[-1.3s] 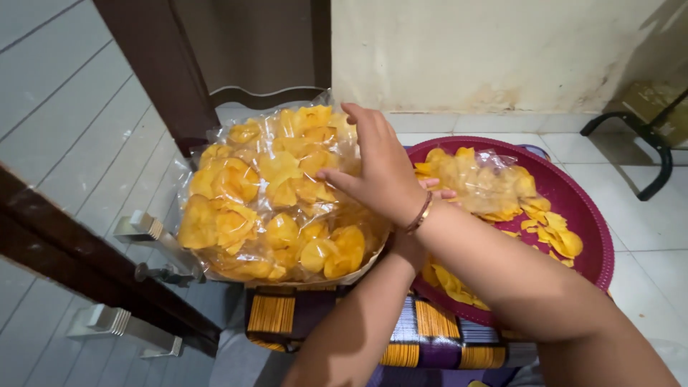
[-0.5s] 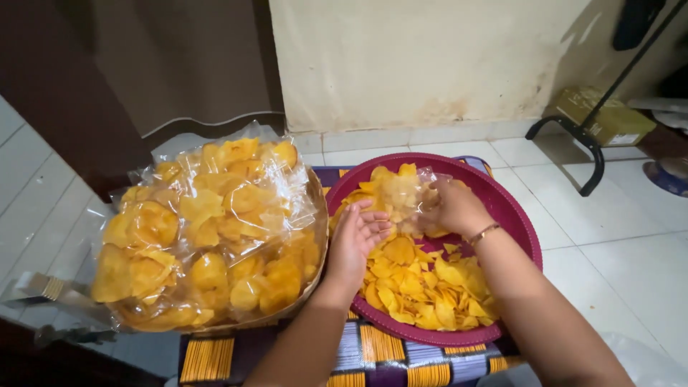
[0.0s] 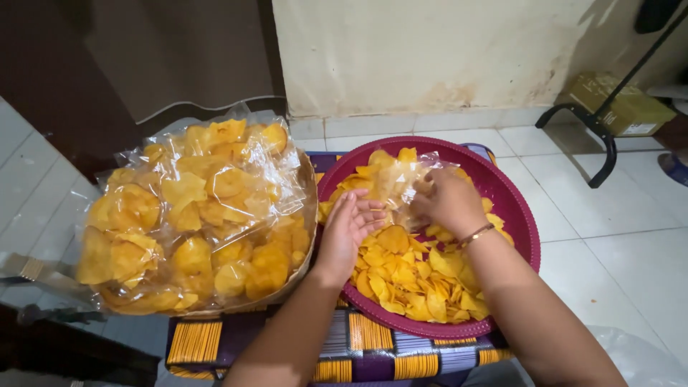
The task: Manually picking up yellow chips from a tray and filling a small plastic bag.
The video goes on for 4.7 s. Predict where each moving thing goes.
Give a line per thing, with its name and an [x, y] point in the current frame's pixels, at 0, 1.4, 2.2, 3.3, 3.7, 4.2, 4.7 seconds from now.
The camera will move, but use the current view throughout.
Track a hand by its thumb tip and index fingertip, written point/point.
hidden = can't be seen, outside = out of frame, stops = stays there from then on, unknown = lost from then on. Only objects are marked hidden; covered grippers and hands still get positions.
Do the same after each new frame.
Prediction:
small clear plastic bag: [406, 191] [397, 189] [392, 206] [409, 218] [384, 196] [384, 195] [395, 197]
round yellow chips: hidden hidden hidden hidden hidden [449, 241] [452, 171]
left hand: [349, 191]/[365, 189] [379, 206]/[361, 180] [388, 224]/[377, 203] [393, 213]/[389, 180] [365, 197]/[362, 176] [364, 198]/[365, 179] [377, 204]/[381, 183]
right hand: [415, 205]/[431, 182] [430, 182]/[440, 192] [423, 190]/[434, 174] [437, 236]/[394, 201] [450, 201]/[445, 195] [448, 230]/[445, 228] [465, 166]/[480, 158]

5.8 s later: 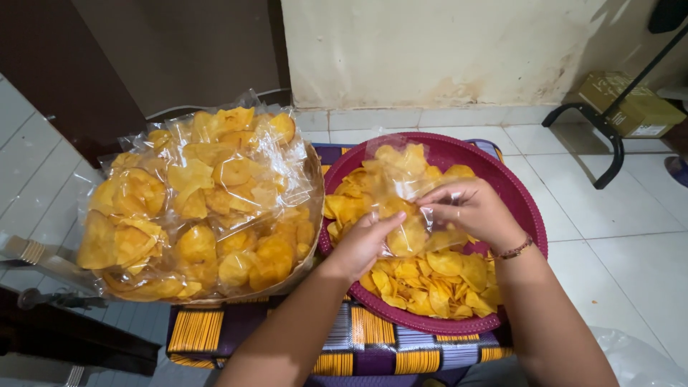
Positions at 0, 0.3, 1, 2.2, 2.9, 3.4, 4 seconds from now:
small clear plastic bag: [411, 210] [393, 188] [391, 181] [393, 180] [403, 186] [401, 194] [395, 194]
round yellow chips: [403, 228] [380, 201] [378, 206] [378, 207] [390, 218] [392, 223] [388, 218]
curled yellow chip: hidden hidden hidden hidden [457, 169] [427, 192] [408, 201]
left hand: [399, 212]/[396, 221] [357, 180]/[380, 179] [382, 205]/[375, 191] [381, 205]/[375, 196] [399, 210]/[394, 194] [397, 221]/[400, 202] [387, 198]/[393, 182]
right hand: [426, 210]/[423, 203] [459, 188]/[452, 179] [431, 262]/[431, 244] [422, 276]/[410, 260] [459, 175]/[466, 156] [438, 196]/[435, 182] [425, 213]/[422, 202]

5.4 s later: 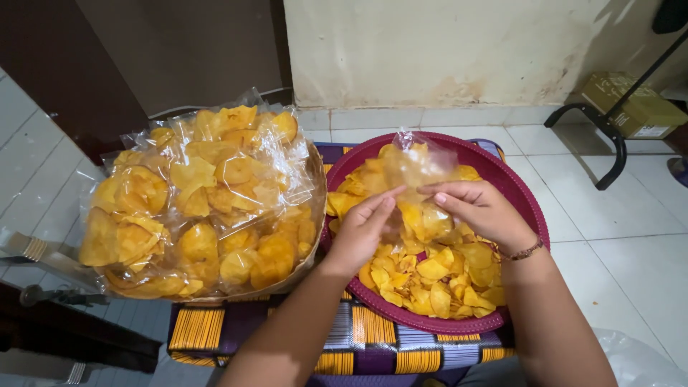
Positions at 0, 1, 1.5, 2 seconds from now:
small clear plastic bag: [424, 204] [433, 216] [416, 198] [411, 186]
round yellow chips: [427, 221] [444, 216] [414, 201] [409, 190]
left hand: [390, 200]/[400, 184] [381, 211]/[398, 196] [402, 214]/[395, 192] [361, 188]/[384, 186]
right hand: [441, 198]/[425, 194] [485, 203]/[451, 185] [446, 193]/[436, 205] [437, 190]/[436, 174]

